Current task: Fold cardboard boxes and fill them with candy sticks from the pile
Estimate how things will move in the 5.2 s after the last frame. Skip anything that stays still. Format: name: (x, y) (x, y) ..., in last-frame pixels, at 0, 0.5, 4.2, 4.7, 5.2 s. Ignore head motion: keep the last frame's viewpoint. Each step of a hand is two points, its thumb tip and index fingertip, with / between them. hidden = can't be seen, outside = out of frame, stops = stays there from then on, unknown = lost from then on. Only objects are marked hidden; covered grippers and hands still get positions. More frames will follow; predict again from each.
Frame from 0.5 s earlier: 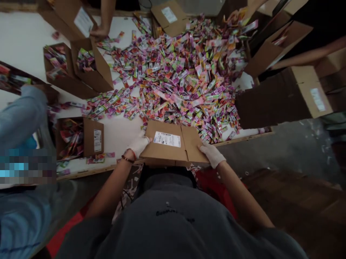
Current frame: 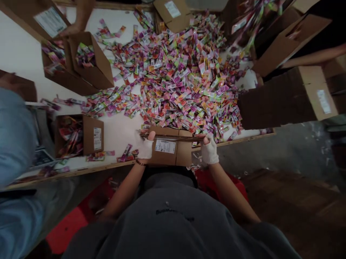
brown cardboard box with label: (176, 137) (179, 142) hidden hidden (130, 123)
right hand: (204, 137)/(197, 135) (199, 135)/(198, 134) (141, 99)/(140, 88) (125, 113)/(124, 113) (133, 129)/(125, 128)

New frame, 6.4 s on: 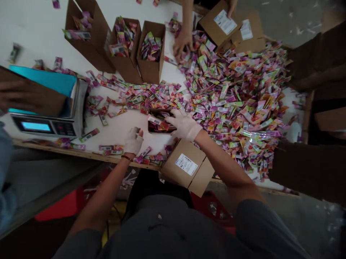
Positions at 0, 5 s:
brown cardboard box with label: (163, 121) outside
brown cardboard box with label: (188, 167) (196, 161)
left hand: (142, 133)/(141, 131) (189, 165)/(189, 156)
right hand: (169, 130)/(165, 120) (210, 176)/(209, 169)

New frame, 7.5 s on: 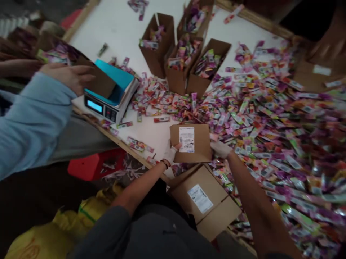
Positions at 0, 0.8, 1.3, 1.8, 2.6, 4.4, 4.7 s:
brown cardboard box with label: (190, 142) (191, 144) (191, 145) (187, 143) (189, 144) (154, 138) (154, 137)

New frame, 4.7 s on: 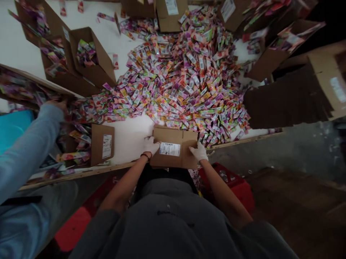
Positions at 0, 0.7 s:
brown cardboard box with label: (174, 148) (177, 137)
left hand: (161, 140)/(156, 138) (154, 135)/(146, 132)

